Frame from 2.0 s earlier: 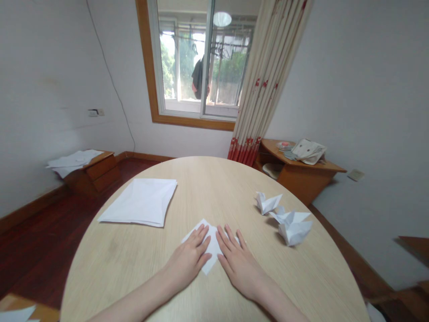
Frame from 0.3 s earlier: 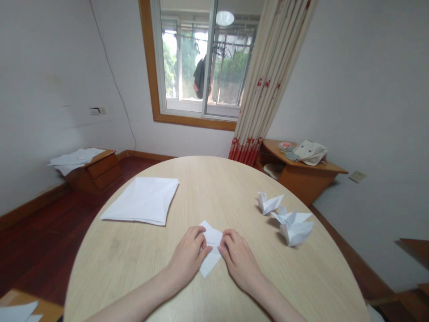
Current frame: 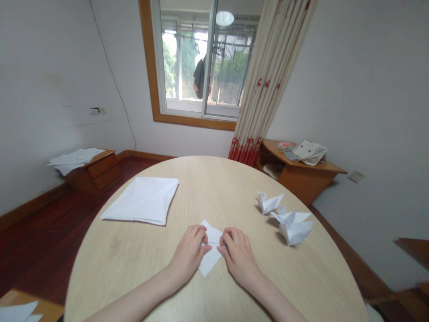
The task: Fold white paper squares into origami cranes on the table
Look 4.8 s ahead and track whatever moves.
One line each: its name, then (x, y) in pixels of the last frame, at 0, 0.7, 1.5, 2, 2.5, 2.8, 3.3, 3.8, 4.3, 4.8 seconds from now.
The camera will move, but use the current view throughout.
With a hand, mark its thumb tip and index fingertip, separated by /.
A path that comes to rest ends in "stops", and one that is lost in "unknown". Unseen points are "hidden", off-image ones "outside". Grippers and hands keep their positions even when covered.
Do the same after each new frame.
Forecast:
left hand: (206, 245)/(207, 245) (202, 246)/(209, 246) (214, 261)/(219, 247) (213, 254)/(216, 245) (213, 250)/(209, 238) (210, 251)/(209, 234) (201, 243)/(208, 239) (203, 246)/(216, 245) (207, 246)/(213, 249) (210, 249)/(213, 253)
right hand: (222, 245)/(221, 247) (232, 249)/(222, 244) (226, 247)/(214, 234) (223, 251)/(213, 244) (224, 253)/(215, 256) (225, 253)/(218, 262) (222, 262)/(217, 272) (219, 256)/(217, 259) (219, 254)/(217, 258) (220, 246)/(218, 252)

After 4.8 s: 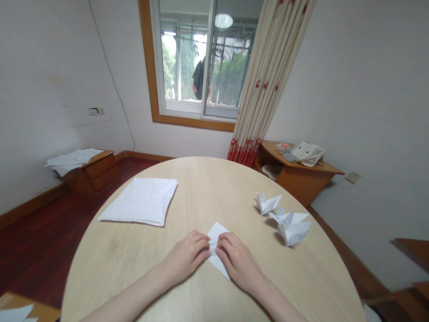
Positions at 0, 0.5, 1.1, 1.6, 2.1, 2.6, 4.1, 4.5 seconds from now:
partly folded white paper: (214, 248) (214, 249) (216, 249) (216, 249) (214, 247) (213, 247) (216, 239) (216, 255)
left hand: (209, 250)/(211, 254) (207, 249)/(213, 248) (204, 253)/(211, 246) (203, 254)/(213, 248) (194, 257)/(208, 253) (198, 247)/(207, 248) (206, 238)/(207, 240) (206, 237)/(204, 244)
right hand: (219, 247)/(216, 253) (219, 248)/(217, 250) (227, 247)/(223, 246) (226, 249)/(216, 246) (223, 259)/(207, 249) (207, 277)/(209, 246) (231, 244)/(219, 237) (228, 243)/(221, 244)

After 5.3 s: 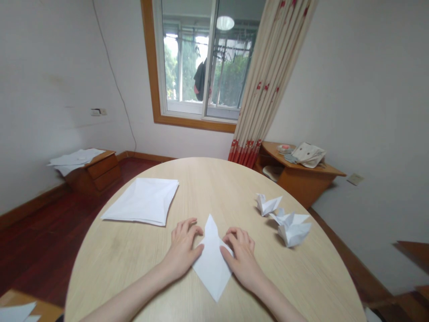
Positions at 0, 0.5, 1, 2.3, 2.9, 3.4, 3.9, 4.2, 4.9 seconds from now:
left hand: (198, 244)/(203, 238) (202, 251)/(206, 245) (209, 294)/(209, 245) (213, 283)/(214, 232) (214, 284)/(214, 250) (214, 286)/(211, 243) (212, 284)/(212, 246) (216, 286)/(212, 247) (216, 279)/(204, 243)
right hand: (223, 247)/(222, 246) (224, 251)/(211, 250) (219, 294)/(211, 246) (219, 263)/(217, 242) (235, 235)/(234, 236) (233, 241)/(223, 239) (228, 249)/(215, 248) (230, 249)/(219, 251) (231, 246)/(226, 249)

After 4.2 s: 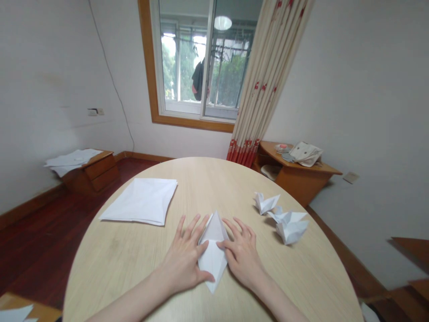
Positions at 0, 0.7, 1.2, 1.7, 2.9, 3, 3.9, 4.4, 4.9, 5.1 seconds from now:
left hand: (215, 284)/(211, 246) (215, 278)/(203, 242) (214, 276)/(203, 241) (207, 277)/(205, 240) (215, 271)/(205, 248) (212, 264)/(205, 247) (205, 253)/(202, 240) (198, 246)/(212, 233) (195, 250)/(211, 236) (194, 255)/(210, 239)
right hand: (228, 247)/(218, 250) (230, 245)/(224, 248) (233, 245)/(221, 238) (235, 248)/(223, 242) (225, 248)/(225, 250) (223, 248)/(223, 250) (226, 238)/(228, 241) (226, 239)/(228, 220) (222, 247)/(209, 232) (219, 249)/(209, 234)

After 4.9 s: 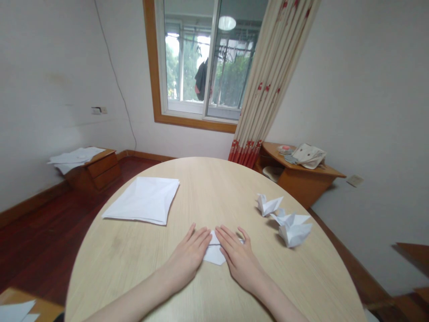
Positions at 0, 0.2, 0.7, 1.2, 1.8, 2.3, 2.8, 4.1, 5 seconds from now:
left hand: (197, 250)/(213, 237) (196, 255)/(212, 240) (209, 257)/(214, 239) (213, 257)/(215, 236) (210, 255)/(209, 231) (203, 252)/(213, 230) (205, 251)/(211, 255) (211, 258)/(211, 256) (210, 248)/(210, 255)
right hand: (224, 248)/(211, 233) (221, 250)/(211, 235) (217, 254)/(211, 235) (218, 252)/(218, 229) (221, 255)/(219, 229) (225, 254)/(216, 231) (227, 254)/(218, 247) (220, 261)/(219, 258) (221, 248)/(221, 252)

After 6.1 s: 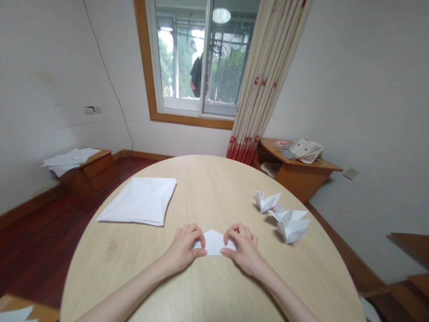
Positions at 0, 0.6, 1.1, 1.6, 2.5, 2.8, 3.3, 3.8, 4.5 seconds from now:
partly folded white paper: (214, 243) (214, 243) (213, 242) (212, 242) (210, 253) (209, 254) (207, 249) (211, 251) (212, 253)
left hand: (204, 251)/(203, 249) (202, 250)/(208, 245) (205, 251)/(214, 245) (208, 257)/(214, 244) (208, 252)/(208, 243) (208, 256)/(207, 242) (204, 248)/(208, 247) (208, 251)/(214, 254) (205, 252)/(214, 254)
right hand: (225, 248)/(224, 244) (231, 251)/(222, 240) (225, 251)/(213, 237) (224, 254)/(213, 240) (224, 258)/(209, 255) (230, 261)/(208, 257) (234, 266)/(212, 265) (230, 267)/(215, 270) (222, 260)/(215, 262)

